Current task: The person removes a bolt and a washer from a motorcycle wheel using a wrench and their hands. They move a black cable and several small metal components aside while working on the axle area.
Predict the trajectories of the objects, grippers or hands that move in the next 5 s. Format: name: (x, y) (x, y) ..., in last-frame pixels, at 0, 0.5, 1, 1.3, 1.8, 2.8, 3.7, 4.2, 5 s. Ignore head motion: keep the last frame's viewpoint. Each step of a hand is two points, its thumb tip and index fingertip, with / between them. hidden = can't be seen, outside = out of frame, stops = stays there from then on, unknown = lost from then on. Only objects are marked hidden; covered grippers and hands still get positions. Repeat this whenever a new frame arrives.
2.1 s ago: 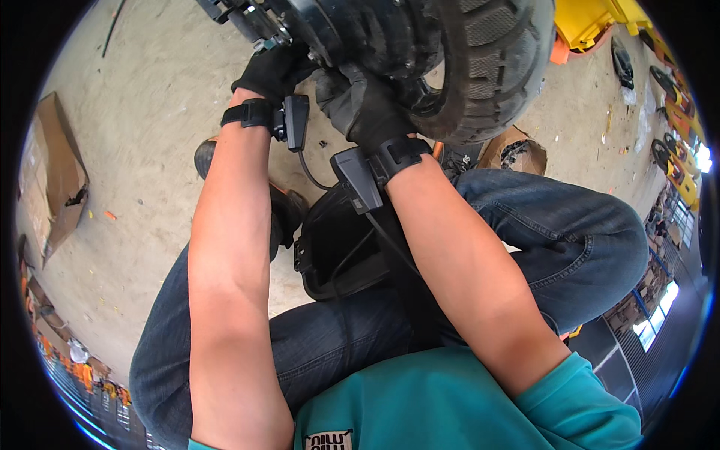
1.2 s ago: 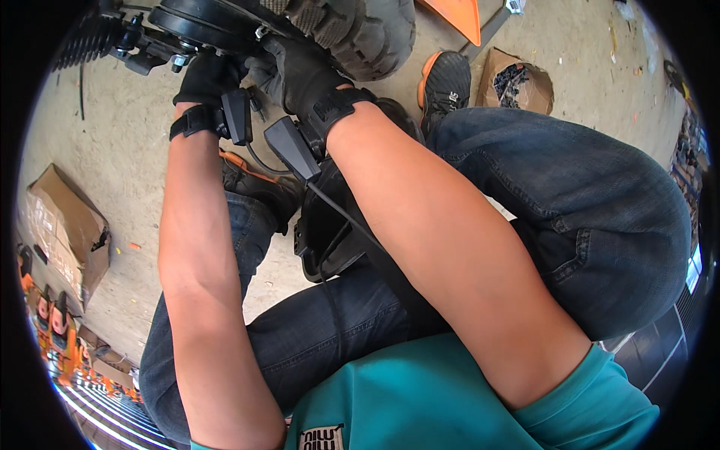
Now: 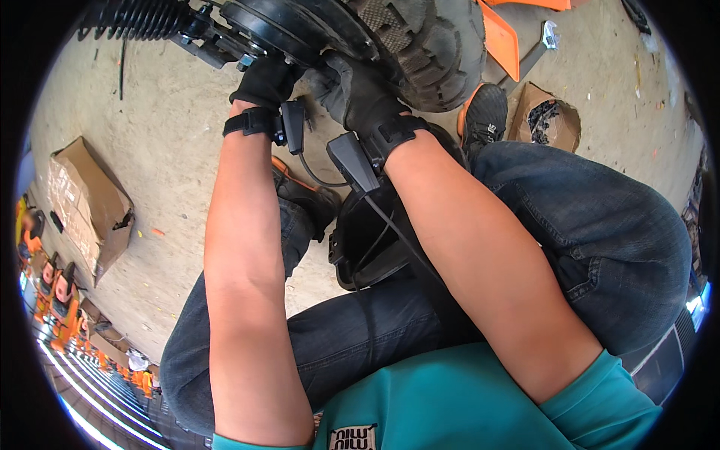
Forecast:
left hand: (298, 70)/(292, 62) (286, 69)/(288, 49) (292, 65)/(290, 45) (295, 68)/(290, 47) (295, 65)/(293, 43) (290, 55)/(293, 44) (301, 71)/(308, 55) (309, 58)/(310, 49) (308, 55)/(310, 44)
right hand: (321, 66)/(313, 65) (330, 62)/(325, 60) (337, 56)/(319, 53) (330, 59)/(315, 54) (323, 70)/(319, 60) (332, 60)/(319, 57) (330, 75)/(325, 75) (332, 74)/(322, 77) (330, 64)/(324, 52)

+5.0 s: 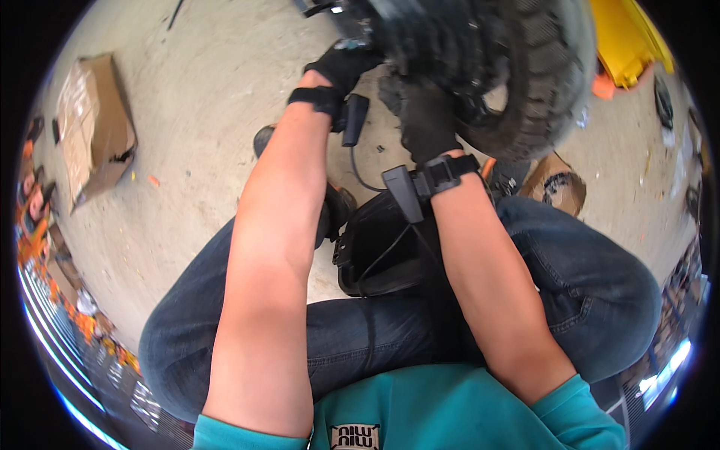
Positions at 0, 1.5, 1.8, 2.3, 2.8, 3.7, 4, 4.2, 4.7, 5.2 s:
small dark metal nut: (380, 148) (380, 148) (380, 148) hidden hidden hidden hidden hidden hidden (400, 79)
left hand: (380, 61)/(384, 51) (394, 69)/(397, 62) (384, 64)/(390, 55) (384, 62)/(389, 61) (383, 62)/(387, 61) (385, 51)/(395, 50) (388, 56)/(393, 58) (385, 59)/(394, 54) (388, 57)/(393, 56) (386, 60)/(392, 60)
right hand: (403, 79)/(400, 66) (401, 78)/(397, 83) (388, 131)/(392, 128) (377, 148)/(389, 136) (393, 105)/(392, 99) (401, 93)/(404, 86) (401, 94)/(404, 86) (401, 93)/(404, 83) (399, 87)/(396, 87) (414, 84)/(407, 78)

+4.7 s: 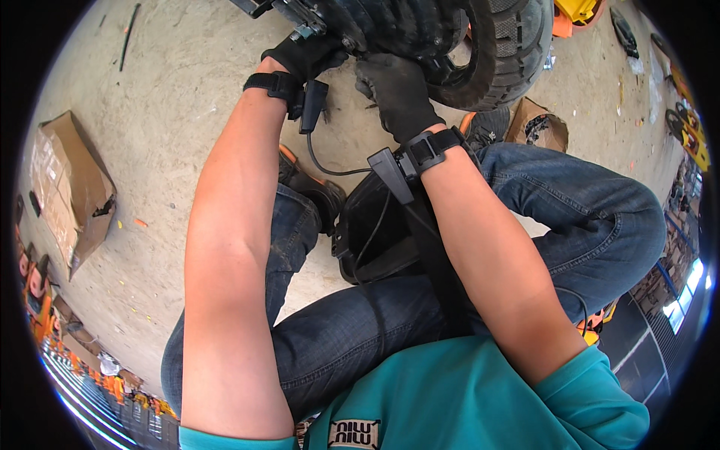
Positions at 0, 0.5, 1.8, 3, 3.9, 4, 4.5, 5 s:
right hand: (359, 66)/(356, 66) (373, 60)/(365, 56) (367, 55)/(357, 57) (365, 56)/(352, 65) (362, 55)/(353, 63) (360, 56)/(349, 64) (372, 51)/(353, 61) (360, 56)/(350, 62)

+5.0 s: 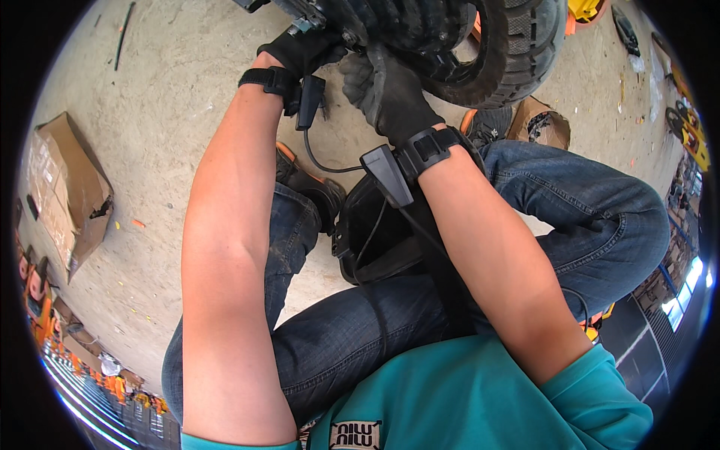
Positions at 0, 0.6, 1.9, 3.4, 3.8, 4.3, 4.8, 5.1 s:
left hand: (343, 35)/(349, 35) (345, 35)/(351, 33) (342, 38)/(348, 36) (348, 39)/(359, 25) (345, 44)/(357, 28) (342, 40)/(353, 26) (345, 37)/(358, 22) (348, 33)/(363, 19)

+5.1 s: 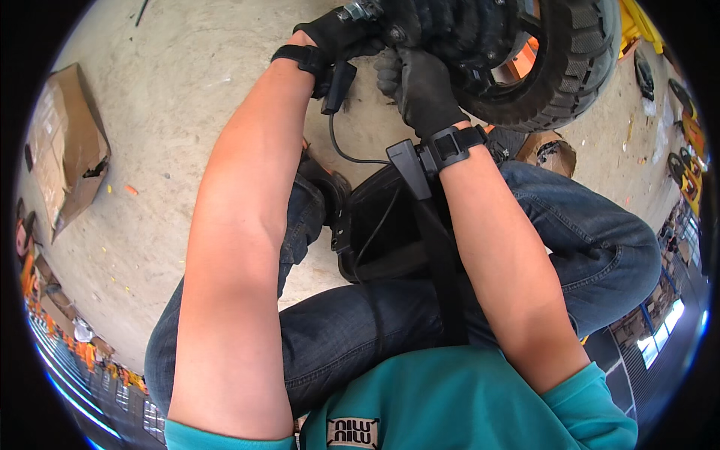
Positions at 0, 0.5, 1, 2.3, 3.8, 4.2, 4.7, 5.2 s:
left hand: (383, 32)/(400, 20) (383, 25)/(394, 24) (379, 42)/(385, 29) (376, 39)/(380, 23) (384, 39)/(391, 19) stops

